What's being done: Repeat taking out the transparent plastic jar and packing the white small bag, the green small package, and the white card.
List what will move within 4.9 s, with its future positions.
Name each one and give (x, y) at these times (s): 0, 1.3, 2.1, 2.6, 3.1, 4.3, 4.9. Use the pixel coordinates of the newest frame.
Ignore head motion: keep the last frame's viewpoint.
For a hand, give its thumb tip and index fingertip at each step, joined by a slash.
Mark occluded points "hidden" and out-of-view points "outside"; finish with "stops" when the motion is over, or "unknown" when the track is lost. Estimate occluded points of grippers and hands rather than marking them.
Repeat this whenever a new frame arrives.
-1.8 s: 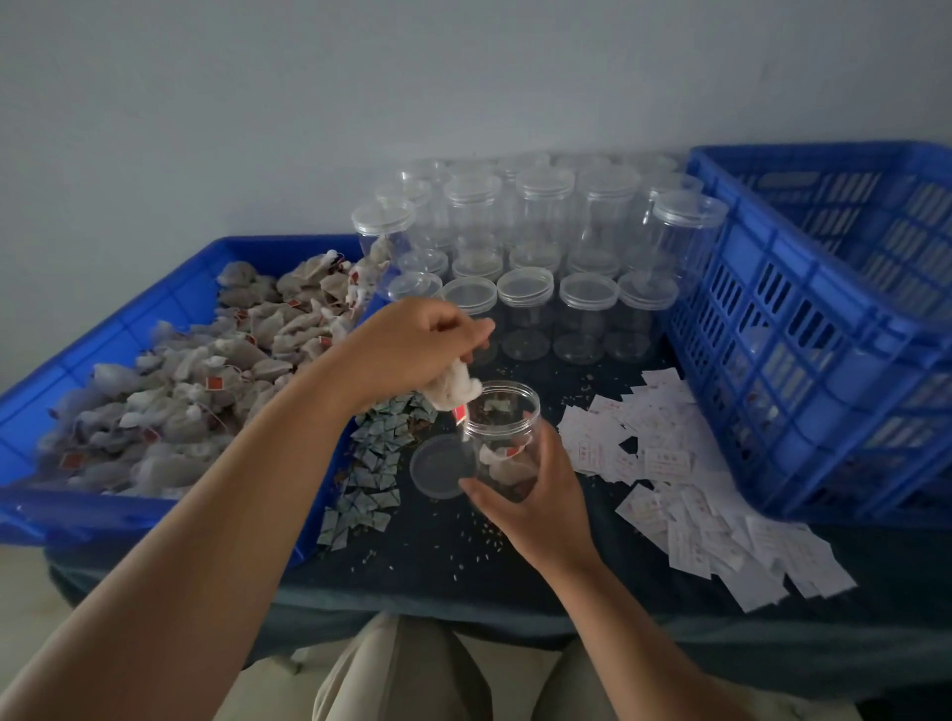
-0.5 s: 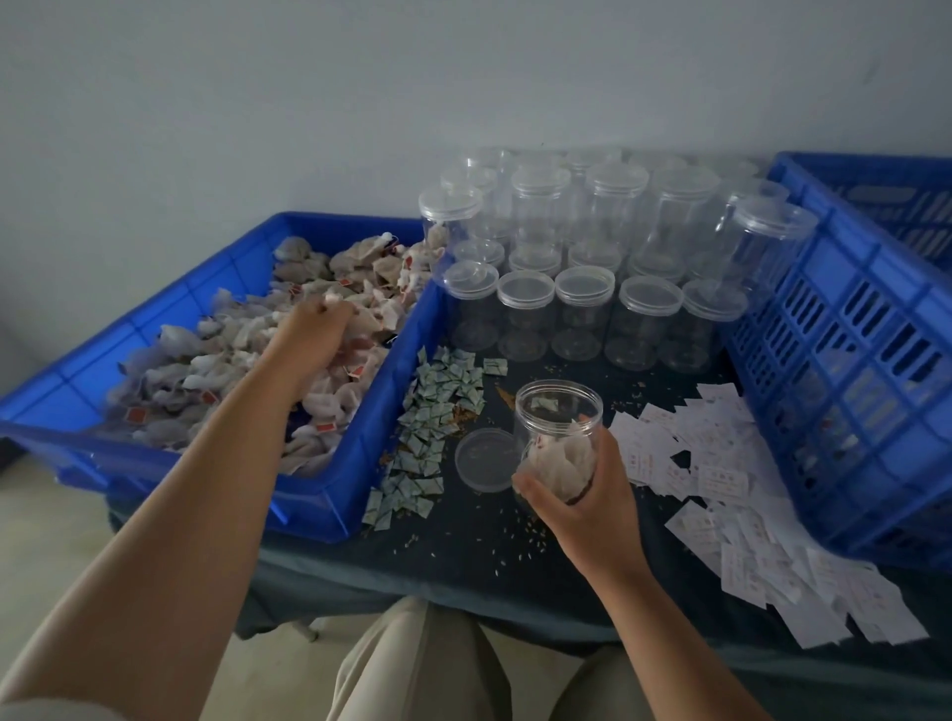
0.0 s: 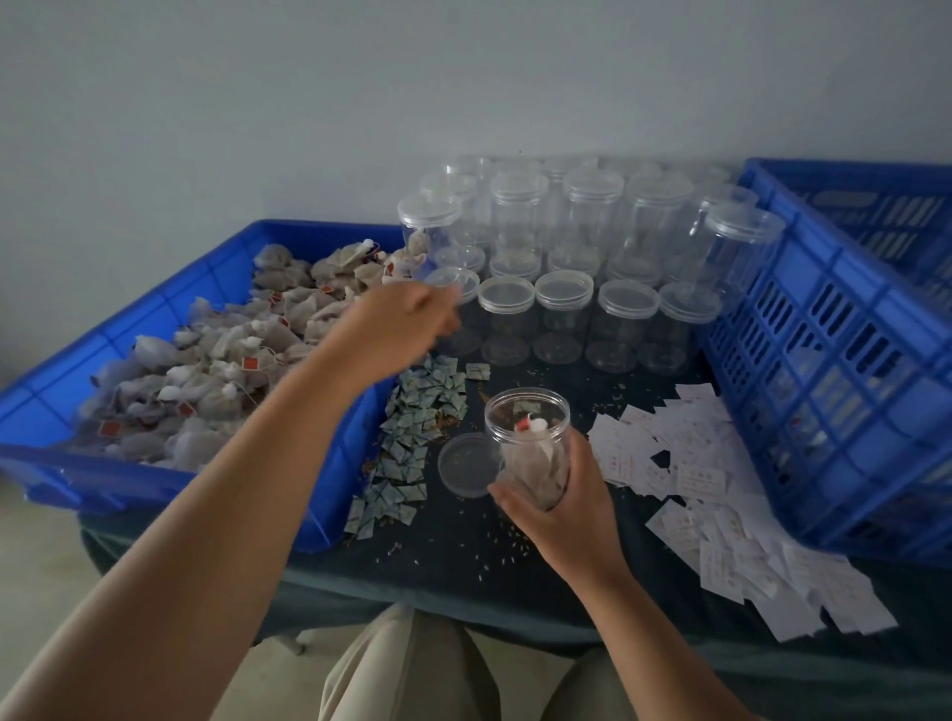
transparent plastic jar: (530, 447) (528, 451) (553, 446) (592, 469) (628, 458) (597, 466) (583, 482)
clear round jar lid: (470, 464) (470, 464) (470, 464) (470, 464) (470, 464) (485, 468) (595, 437)
small white bag with red tag: hidden (520, 466) (547, 449) (588, 476) (620, 465) (592, 478) (580, 498)
small green packet: hidden hidden (458, 374) (529, 417) (618, 471) (588, 482) (563, 494)
left hand: (462, 292)/(455, 331) (528, 414)/(534, 439) (465, 370)/(461, 362) (565, 371)/(570, 382) (565, 461)/(580, 435) (500, 468)/(466, 432) (624, 458)/(615, 425)
right hand: (495, 485)/(540, 435) (492, 491)/(534, 434) (517, 490)/(566, 422) (554, 508)/(610, 441) (585, 486)/(645, 441) (561, 500)/(615, 452) (545, 511)/(583, 467)

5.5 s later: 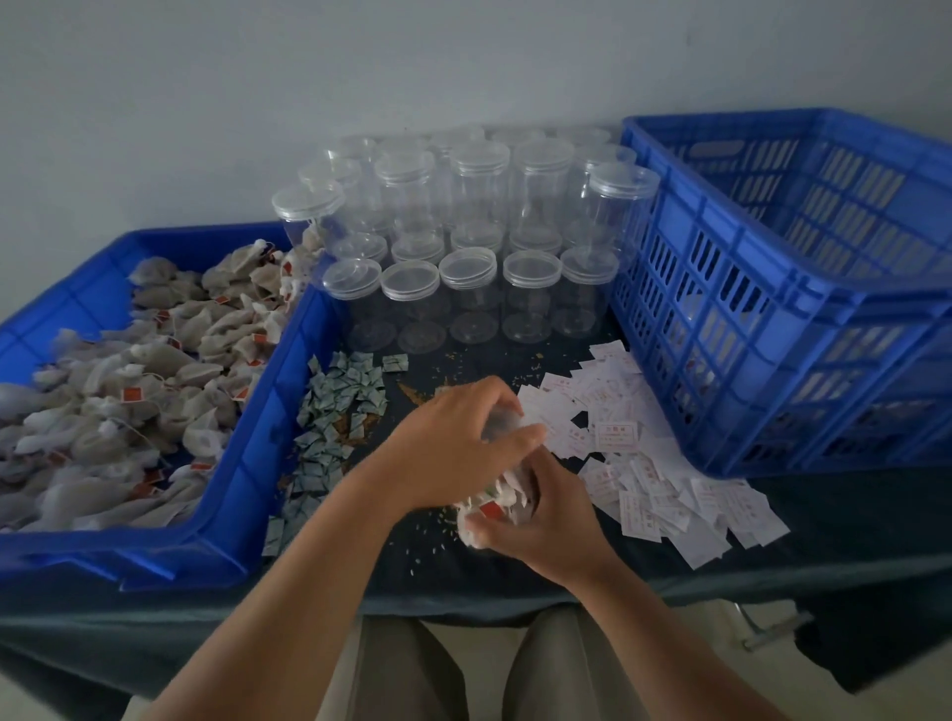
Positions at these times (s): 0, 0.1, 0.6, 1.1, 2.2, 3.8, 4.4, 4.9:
transparent plastic jar: (498, 483) (489, 496) (512, 474) (495, 481) (946, 177) hidden hidden hidden
clear round jar lid: (503, 425) (487, 432) (503, 422) (507, 421) outside hidden hidden hidden
transparent plastic jar: (616, 221) (616, 221) (616, 221) (616, 221) (616, 221) (616, 221) (616, 222) (537, 312)
clear round jar lid: (623, 180) (623, 180) (623, 180) (623, 180) (623, 180) (623, 180) (623, 181) (547, 265)
left hand: (544, 430)/(523, 419) (528, 454)/(532, 427) (566, 438)/(513, 392) (556, 416)/(523, 365) (849, 252)/(801, 290) (567, 340)/(564, 330) (472, 391)/(462, 407) (460, 381)/(457, 409)
right hand: (466, 511)/(493, 462) (470, 510)/(485, 456) (469, 510)/(492, 457) (472, 496)/(499, 417) (915, 171)/outside (593, 346)/(586, 302) (560, 219)/(636, 237) (503, 329)/(563, 297)

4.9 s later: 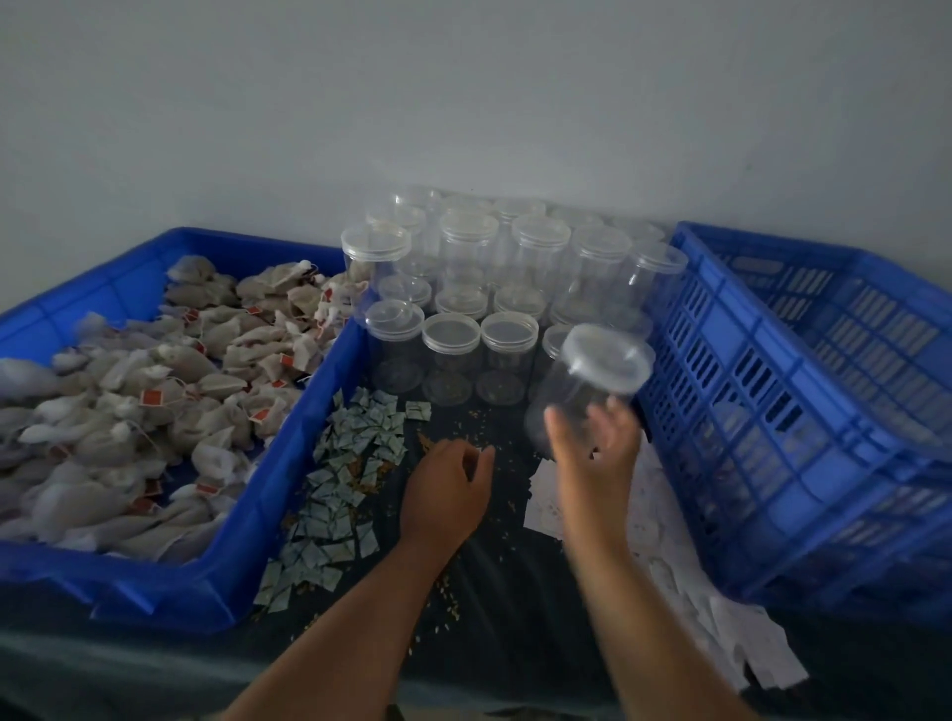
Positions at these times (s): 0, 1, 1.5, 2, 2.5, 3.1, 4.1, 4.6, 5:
transparent plastic jar: (586, 398) (539, 512) (551, 488) (521, 495) (512, 495) (507, 495) (500, 505) (491, 506) (508, 504)
clear round jar lid: (607, 357) (538, 492) (439, 462) (437, 500) stops
bunch of small white bags: hidden hidden hidden hidden (260, 395) (254, 380) (456, 472) (474, 379) (482, 465)
left hand: (488, 447)/(479, 475) (584, 536)/(531, 444) (434, 450)/(436, 471) (409, 403)/(388, 377) (273, 440)/(267, 388) (247, 363)/(240, 388) (502, 434)/(468, 447) (515, 323)/(490, 355) (527, 422)/(503, 444)
right hand: (553, 411)/(612, 389) (479, 538)/(550, 492) (504, 517)/(582, 488) (483, 534)/(551, 488) (475, 540)/(538, 487) (471, 542)/(530, 490) (462, 556)/(513, 495) (460, 554)/(513, 492) (468, 549)/(519, 495)

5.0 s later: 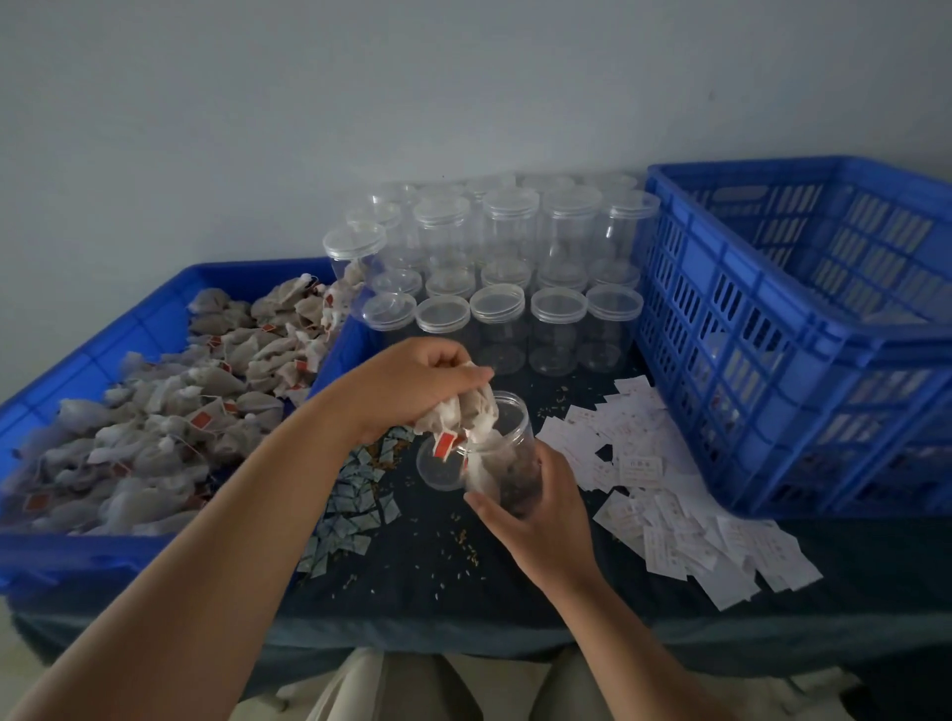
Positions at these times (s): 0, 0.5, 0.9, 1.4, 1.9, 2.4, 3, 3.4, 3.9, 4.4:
transparent plastic jar: (501, 453) (496, 454) (498, 452) (499, 457) (493, 457) (506, 453) (614, 456) (592, 460) (591, 460) (571, 480)
bunch of small white bags: (463, 416) (458, 384) (445, 382) (499, 466) (496, 470) (507, 465) (611, 469) (591, 474) (591, 476) (571, 491)
small green packet: hidden hidden hidden hidden hidden (490, 413) (610, 425) (585, 428) (581, 436) hidden
white paper card: hidden hidden hidden hidden hidden hidden (553, 446) (543, 450) (534, 427) (575, 431)
left hand: (497, 372)/(481, 396) (482, 334)/(474, 358) (478, 319)/(466, 359) (477, 370)/(497, 413) (374, 446)/(385, 438) (487, 379)/(486, 339) (547, 470)/(542, 438) (546, 465)/(545, 469) (515, 405)/(527, 406) (555, 428)/(569, 409)
right hand: (470, 497)/(514, 445) (473, 494)/(512, 445) (473, 493)/(514, 446) (473, 493)/(511, 444) (471, 498)/(510, 445) (480, 493)/(515, 447) (573, 486)/(619, 460) (559, 497)/(602, 464) (562, 497)/(604, 462) (542, 510)/(589, 462)

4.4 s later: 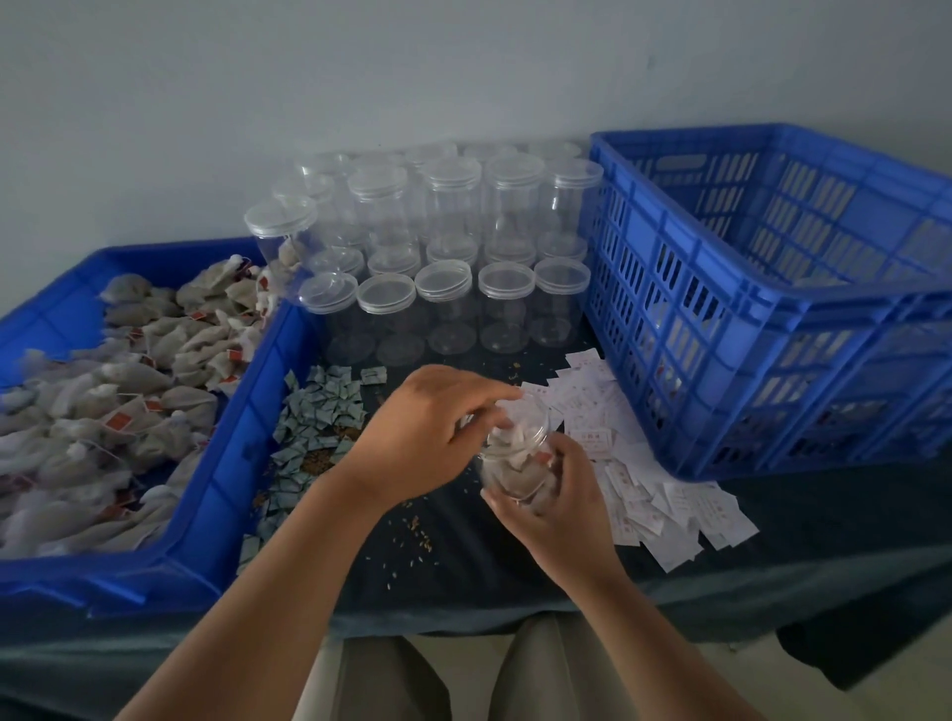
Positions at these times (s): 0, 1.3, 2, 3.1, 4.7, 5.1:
transparent plastic jar: (521, 458) (508, 474) (517, 494) (501, 498) (820, 170) (713, 222)
clear round jar lid: hidden (491, 434) (513, 452) (494, 441) (869, 97) (711, 194)
bunch of small white bags: (521, 470) (512, 489) hidden (501, 509) (804, 190) hidden
left hand: (500, 408)/(514, 387) (520, 460)/(528, 411) (566, 473)/(546, 447) (544, 410)/(520, 413) (810, 254)/(753, 300) (792, 256)/(761, 307)
right hand: (491, 491)/(538, 438) (474, 509)/(512, 448) (483, 516)/(503, 474) (467, 536)/(501, 458) (796, 164)/(855, 84) (685, 239)/(724, 196)

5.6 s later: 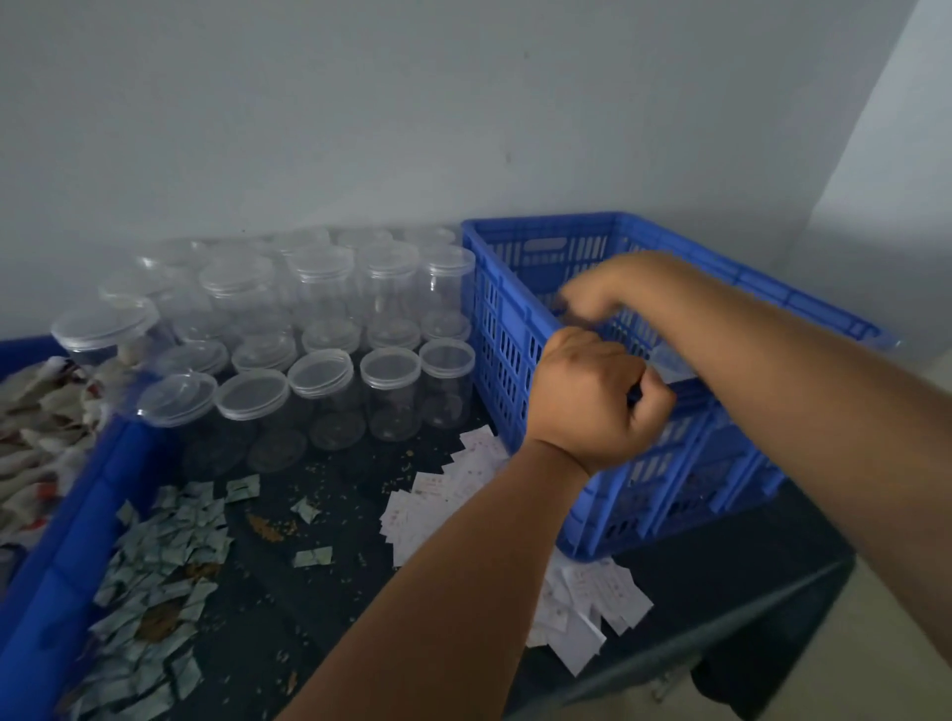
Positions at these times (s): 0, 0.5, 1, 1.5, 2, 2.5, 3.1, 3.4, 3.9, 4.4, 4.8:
transparent plastic jar: (122, 366) (122, 366) (122, 366) (122, 366) (140, 342) (338, 545) (334, 579) (322, 585) (320, 591) (290, 598) (326, 554)
clear round jar lid: (106, 323) (106, 323) (106, 323) (106, 323) (129, 294) (321, 492) (322, 527) (289, 535) (261, 569) (232, 605) (274, 623)

